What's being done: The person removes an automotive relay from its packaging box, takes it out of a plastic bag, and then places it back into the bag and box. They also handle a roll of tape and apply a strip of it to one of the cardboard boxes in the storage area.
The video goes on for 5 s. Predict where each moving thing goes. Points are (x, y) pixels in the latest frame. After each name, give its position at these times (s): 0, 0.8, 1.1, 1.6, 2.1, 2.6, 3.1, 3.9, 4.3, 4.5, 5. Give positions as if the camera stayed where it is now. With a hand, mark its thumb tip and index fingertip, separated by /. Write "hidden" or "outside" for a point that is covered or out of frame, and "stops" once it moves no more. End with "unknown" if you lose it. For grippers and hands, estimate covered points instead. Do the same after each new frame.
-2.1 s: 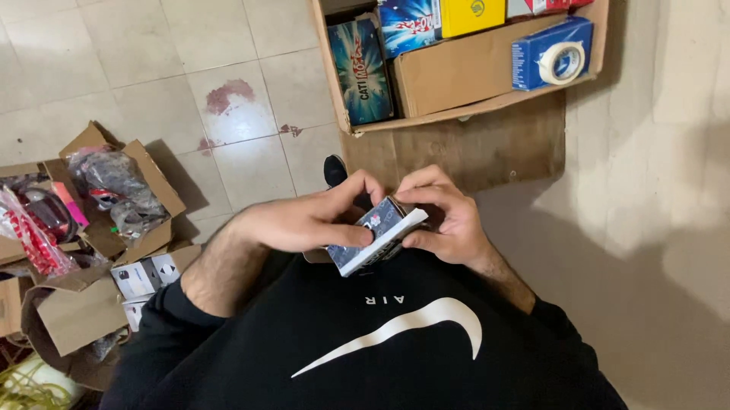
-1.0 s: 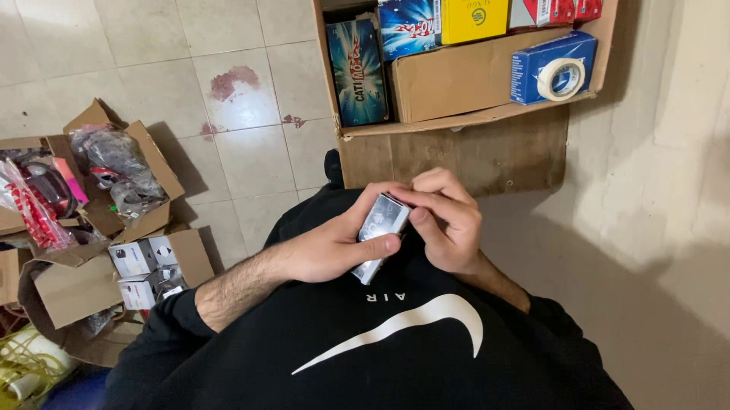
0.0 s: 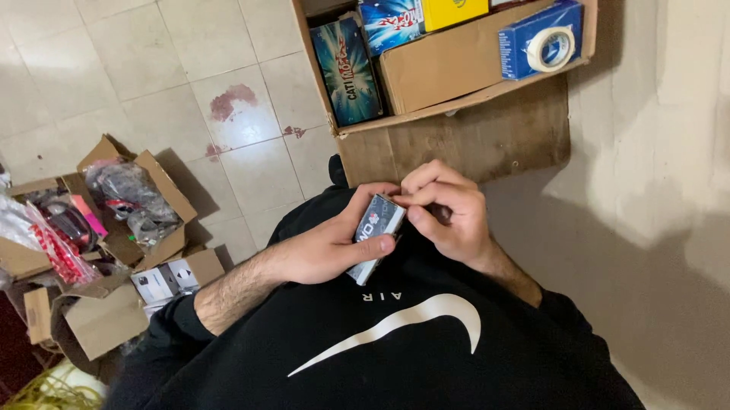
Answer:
small black TOWO box: (375, 233) (411, 218) (407, 201) (361, 212) (215, 199) (127, 180) (93, 47) outside outside outside outside
left hand: (393, 242)/(399, 194) (368, 228)/(415, 187) (404, 230)/(394, 192) (324, 242)/(331, 206) (147, 209)/(157, 190) (67, 197)/(78, 159) (32, 20)/(25, 20) outside outside outside outside
right hand: (405, 209)/(400, 206) (433, 224)/(437, 172) (441, 203)/(438, 165) (349, 245)/(360, 169) (224, 225)/(220, 161) (133, 206)/(126, 140) (105, 90)/(95, 3) outside outside outside outside

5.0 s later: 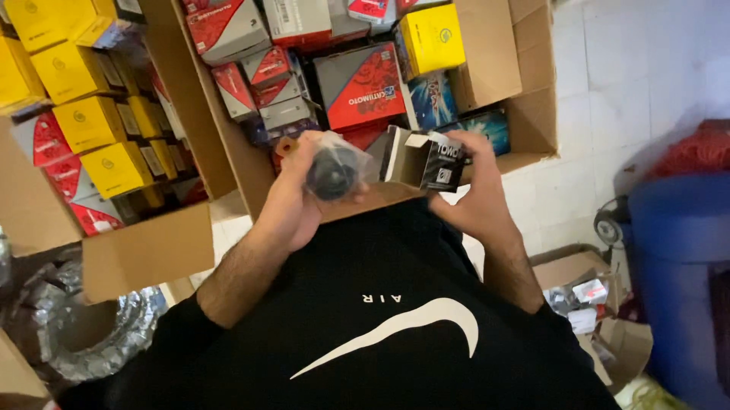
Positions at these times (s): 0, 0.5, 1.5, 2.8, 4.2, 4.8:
small black TOWO box: (427, 161) (470, 145) hidden (466, 136) stops
round black and gold relay: (332, 174) (440, 177) (496, 141) (448, 165) (432, 185) (436, 196)
small clear plastic bag: (338, 167) (441, 173) (491, 144) (429, 207) (390, 202) (399, 207)
left hand: (309, 142)/(335, 145) (463, 177)/(421, 145) (487, 155)/(468, 173) (434, 173)/(442, 133) (399, 177)/(414, 175) (428, 196)/(420, 199)
right hand: (432, 192)/(448, 135) (500, 161)/(494, 128) (516, 113)/(539, 130) (471, 173)/(487, 171) (456, 190)/(424, 171) (447, 196)/(429, 193)

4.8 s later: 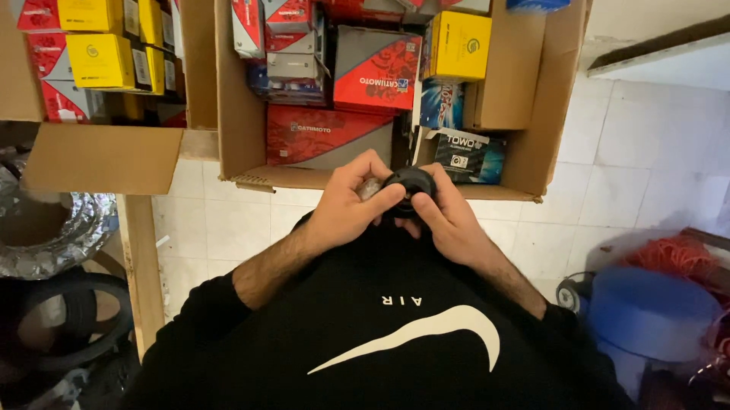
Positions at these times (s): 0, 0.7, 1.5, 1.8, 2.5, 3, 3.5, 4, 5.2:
round black and gold relay: (408, 191) (485, 162) (550, 143) (559, 137) (540, 151) (548, 161) (538, 184) (517, 162) (495, 186)
small clear plastic bag: (368, 189) (418, 147) (464, 165) (475, 170) (486, 188) (496, 205) (495, 195) (494, 187) (486, 196)
left hand: (401, 187)/(392, 189) (426, 163)/(422, 128) (475, 183)/(464, 146) (487, 190)/(482, 150) (483, 186)/(477, 171) (479, 188)/(513, 178) (495, 178)/(503, 172) (495, 178)/(486, 148) (491, 164)/(487, 173)
right hand: (419, 195)/(404, 187) (500, 159)/(483, 151) (554, 142)/(522, 136) (571, 146)/(535, 117) (532, 172)/(544, 129) (539, 181)/(543, 148) (536, 190)/(540, 187) (516, 180)/(516, 148) (504, 183)/(504, 124)

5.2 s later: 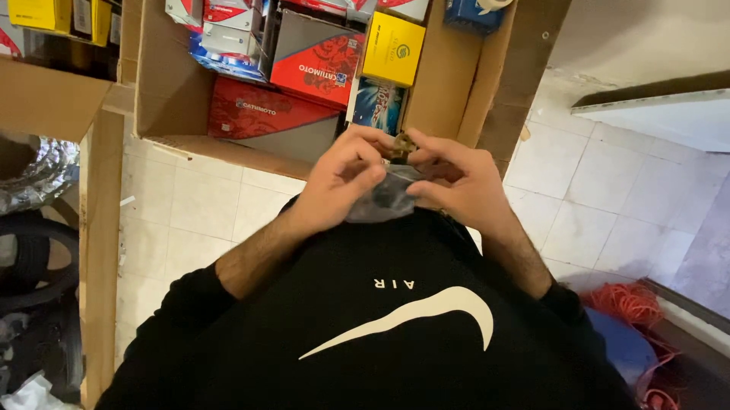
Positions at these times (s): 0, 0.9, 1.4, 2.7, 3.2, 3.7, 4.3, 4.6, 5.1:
round black and gold relay: (391, 190) (397, 192) (400, 206) (388, 214) (356, 175) (359, 171) (351, 173) (362, 181) (383, 203)
small clear plastic bag: (382, 198) (388, 205) (399, 217) (394, 194) (343, 152) (346, 168) (344, 169) (359, 181) (382, 196)
left hand: (383, 167)/(381, 175) (388, 162)/(376, 162) (386, 174)/(381, 179) (400, 187)/(413, 180) (325, 121)/(304, 74) (319, 168)/(319, 185) (322, 166)/(328, 141) (331, 173)/(339, 164) (363, 137)/(355, 134)
right hand: (407, 190)/(414, 133) (422, 172)/(422, 185) (432, 180)/(432, 151) (424, 162)/(454, 132) (359, 176)/(360, 156) (344, 169)/(360, 126) (339, 172)/(346, 164) (339, 193)/(357, 170) (370, 185)/(370, 174)

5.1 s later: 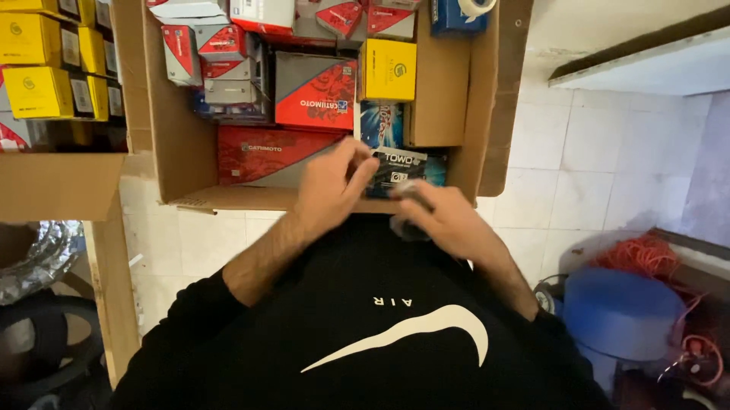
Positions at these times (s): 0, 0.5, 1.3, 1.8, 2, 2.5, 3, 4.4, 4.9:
small black TOWO box: (397, 169) (404, 168) (399, 178) (389, 179) (404, 194) (418, 198) (419, 201) (394, 230) (376, 250)
round black and gold relay: (411, 219) (430, 169) (460, 165) (423, 202) (440, 181) (433, 169) (425, 179) hidden hidden
small clear plastic bag: (408, 212) (429, 165) (461, 157) (425, 187) (444, 168) (443, 156) (431, 167) hidden hidden
left hand: (379, 160)/(369, 158) (371, 162)/(370, 148) (403, 198)/(385, 171) (410, 195)/(398, 160) (409, 194)/(395, 166) (413, 196)/(402, 168) (407, 203)/(387, 163) (382, 221)/(379, 197) (364, 240)/(358, 208)
right hand: (396, 204)/(390, 193) (399, 197)/(410, 149) (433, 164)/(447, 162) (429, 204)/(410, 170) (447, 181)/(433, 150) (431, 171)/(431, 143) (428, 162)/(444, 145) (415, 187)/(402, 180) (384, 208)/(382, 206)

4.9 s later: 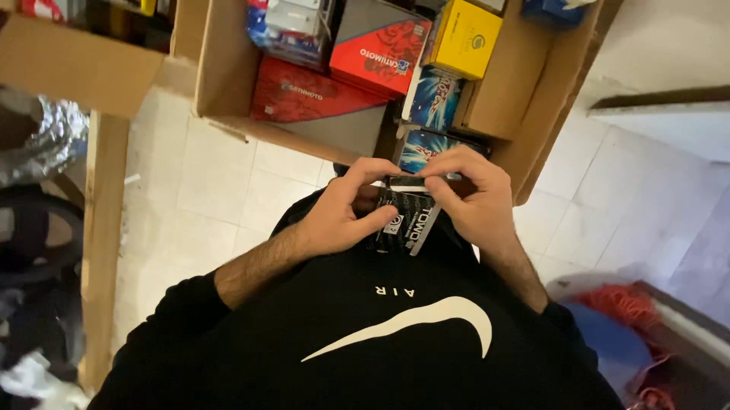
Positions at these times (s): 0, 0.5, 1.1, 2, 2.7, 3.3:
small black TOWO box: (406, 219) (426, 260) (312, 310) outside outside outside
left hand: (395, 206)/(398, 171) (412, 250)/(408, 225) (294, 345)/(285, 343) outside outside outside
right hand: (425, 178)/(424, 176) (427, 239)/(419, 229) (330, 321)/(302, 266) outside outside outside

